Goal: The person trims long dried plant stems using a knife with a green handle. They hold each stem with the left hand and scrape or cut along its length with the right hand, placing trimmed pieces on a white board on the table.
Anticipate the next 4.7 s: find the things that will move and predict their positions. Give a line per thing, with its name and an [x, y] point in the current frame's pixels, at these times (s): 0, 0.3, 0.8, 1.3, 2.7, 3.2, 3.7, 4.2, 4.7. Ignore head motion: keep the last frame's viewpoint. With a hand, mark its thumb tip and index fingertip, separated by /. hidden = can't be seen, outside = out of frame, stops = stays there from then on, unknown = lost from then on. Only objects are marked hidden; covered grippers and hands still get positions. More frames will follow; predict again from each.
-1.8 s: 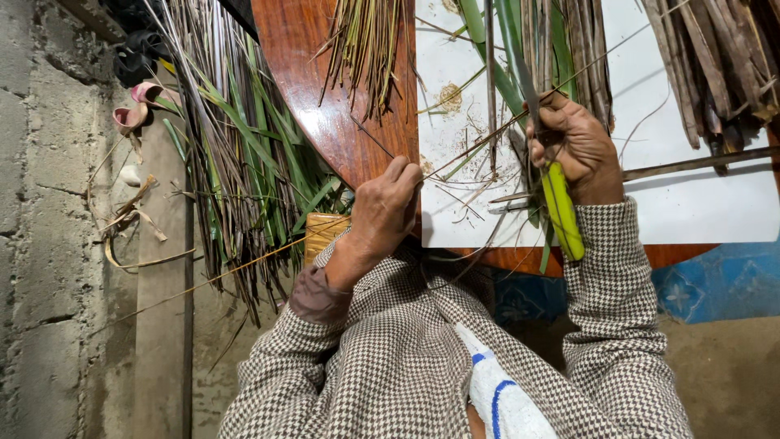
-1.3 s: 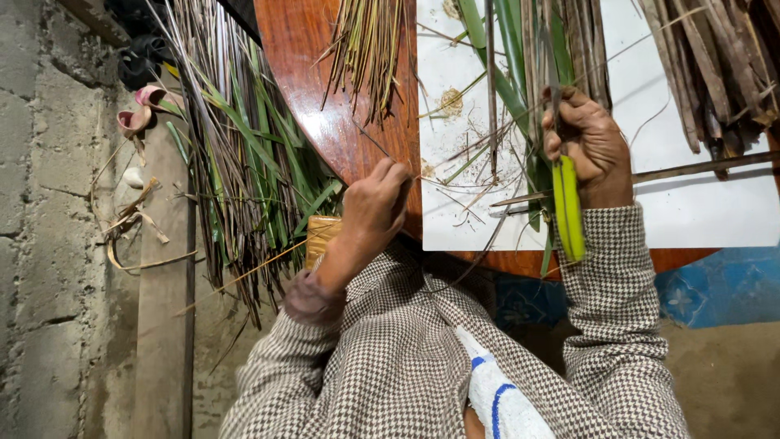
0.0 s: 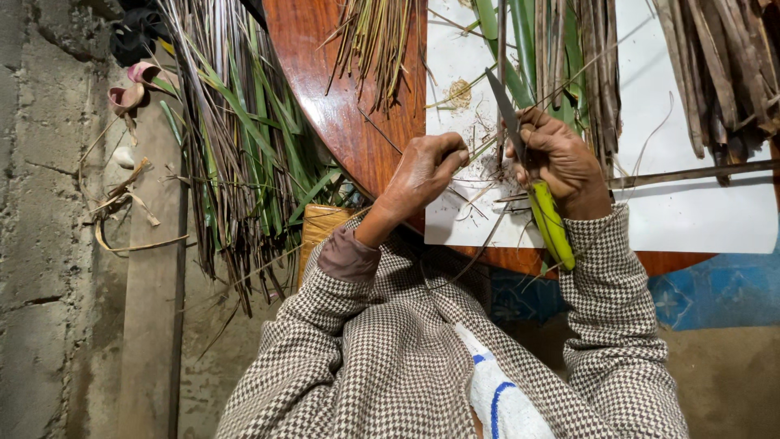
knife with green handle: [530, 171] [538, 168] [558, 160] [555, 161] [531, 167] [531, 168] [541, 163] [555, 159] [536, 169]
long thin dried stem: [469, 156] [460, 162] [413, 184] [418, 186] [501, 130] [498, 134] [493, 141] [455, 172] [477, 145]
left hand: [467, 154]/[465, 163] [453, 162]/[450, 175] [408, 189]/[404, 200] [390, 194]/[387, 202] [532, 121]/[526, 115] [509, 127]/[514, 116] [494, 138]/[501, 135] [453, 173]/[455, 174] [473, 148]/[472, 156]
right hand: [521, 131]/[515, 116] [531, 127]/[526, 112] [555, 115]/[550, 102] [553, 116]/[548, 108] [524, 134]/[520, 111] [524, 131]/[520, 110] [532, 127]/[531, 111] [553, 120]/[551, 104] [527, 133]/[521, 119]

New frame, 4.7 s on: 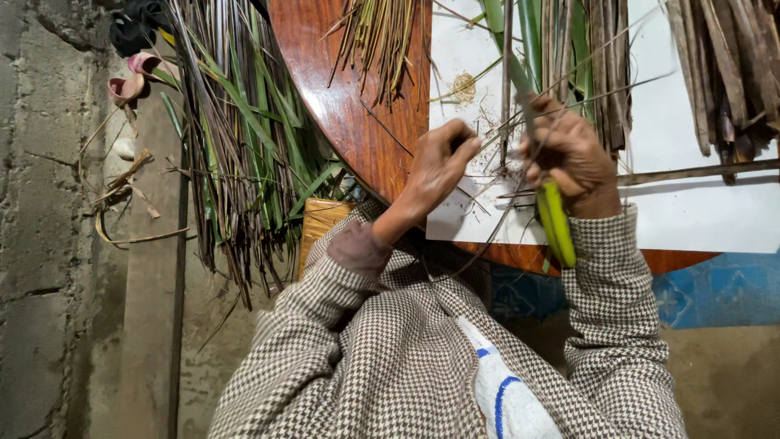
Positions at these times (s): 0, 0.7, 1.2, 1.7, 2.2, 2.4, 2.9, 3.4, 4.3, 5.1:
knife with green handle: [541, 165] [527, 176] [537, 168] [544, 165] [547, 163] [556, 158] [545, 159] [540, 165] [540, 164] [547, 168]
long thin dried stem: [481, 139] [499, 141] [478, 153] [435, 188] [429, 199] [453, 175] [521, 116] [514, 113] [516, 116] [507, 127]
left hand: [477, 142]/[476, 151] [497, 136]/[498, 141] [472, 158]/[471, 166] [433, 194]/[429, 199] [427, 201]/[423, 205] [445, 180]/[446, 184] [526, 116]/[522, 120] [517, 109]/[519, 112] [517, 127]/[526, 115] [507, 132]/[513, 129]
right hand: [533, 128]/[527, 113] [517, 139]/[514, 122] [529, 130]/[527, 114] [538, 127]/[533, 113] [539, 124]/[534, 111] [552, 119]/[549, 102] [543, 124]/[542, 109] [534, 132]/[534, 104] [521, 130]/[528, 115] [536, 126]/[537, 111]

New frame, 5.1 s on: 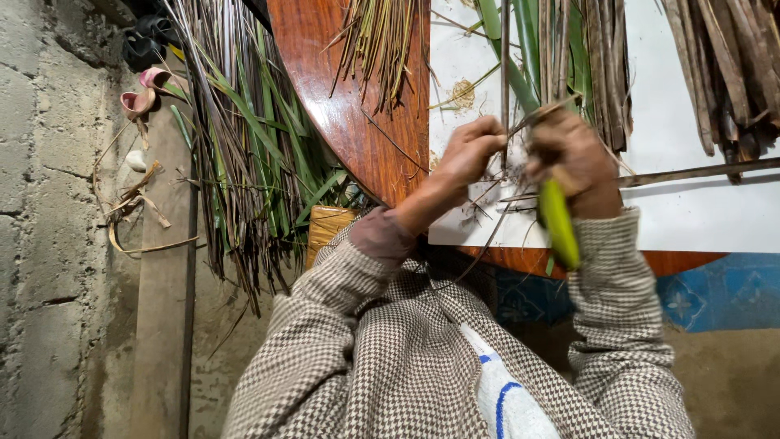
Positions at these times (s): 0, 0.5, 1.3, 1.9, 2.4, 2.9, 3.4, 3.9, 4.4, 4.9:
knife with green handle: [546, 173] [537, 174] [542, 167] [535, 159] [534, 159] [537, 161] [556, 148] [623, 132] [573, 204] [561, 195]
long thin dried stem: [505, 134] [509, 118] [520, 114] [516, 107] [519, 106] [514, 116] [524, 140] [514, 135] [496, 142] [470, 137]
left hand: [504, 139]/[511, 136] [516, 123]/[511, 122] [523, 127]/[530, 126] [523, 104]/[519, 125] [533, 103]/[530, 116] [521, 120]/[523, 129] [534, 152]/[541, 158] [532, 138]/[535, 140] [536, 132]/[541, 134] [528, 132]/[525, 140]
right hand: [533, 132]/[534, 117] [529, 137]/[525, 109] [535, 127]/[531, 103] [526, 132]/[527, 103] [512, 144]/[530, 89] [527, 133]/[541, 82] [552, 115]/[564, 86] [635, 106]/[630, 76] [568, 175]/[551, 136] [547, 167]/[523, 152]

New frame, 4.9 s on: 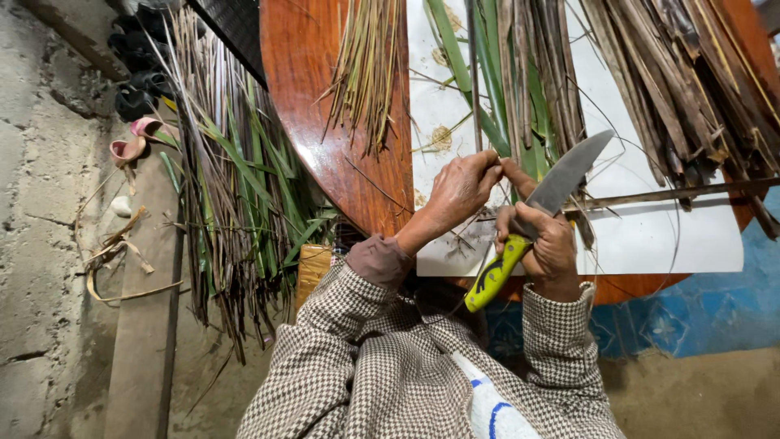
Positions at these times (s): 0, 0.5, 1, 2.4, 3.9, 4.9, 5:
knife with green handle: [534, 222] [632, 195] [529, 222] [539, 143] [597, 130] [529, 132] [525, 133]
long thin dried stem: [451, 173] [410, 191] [365, 206] [426, 152] [386, 116] [377, 117] [319, 141]
left hand: [501, 168]/[499, 175] [464, 181]/[455, 193] [476, 175]/[478, 184] [435, 158]/[438, 162] [387, 121]/[396, 124] [378, 117]/[379, 110] [386, 121]/[390, 116]
right hand: [520, 198]/[498, 185] [634, 163]/[629, 131] [520, 191]/[506, 174] [525, 111]/[506, 100] [645, 82]/[586, 84] [550, 97]/[541, 97] [540, 99]/[533, 86]

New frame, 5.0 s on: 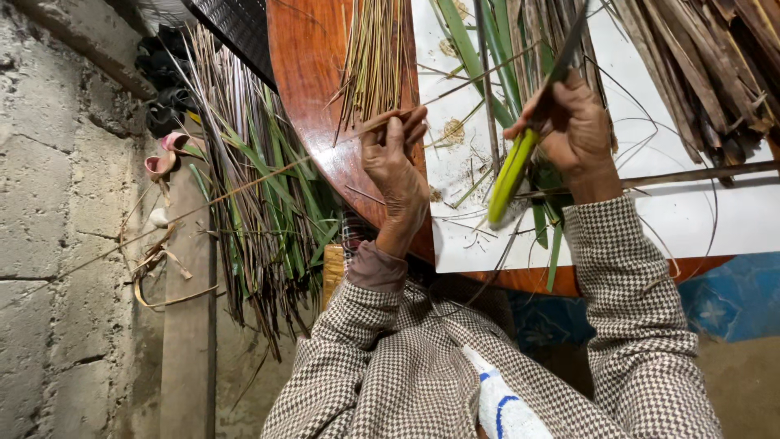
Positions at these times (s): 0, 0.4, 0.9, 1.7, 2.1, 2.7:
knife with green handle: [537, 119] [497, 168] [507, 165] [496, 178] [501, 172] [505, 173]
long thin dried stem: [329, 146] [388, 154] [442, 148] [438, 173] stops
left hand: [393, 121]/[396, 116] [431, 131]/[434, 127] [461, 144]/[464, 138] [465, 148]/[469, 144] [471, 153]/[470, 149] [472, 156]/[474, 153]
right hand: [550, 83]/[543, 70] [492, 138]/[481, 109] [495, 138]/[489, 117] [484, 152]/[476, 127] [491, 147]/[486, 124] [493, 147]/[488, 129]

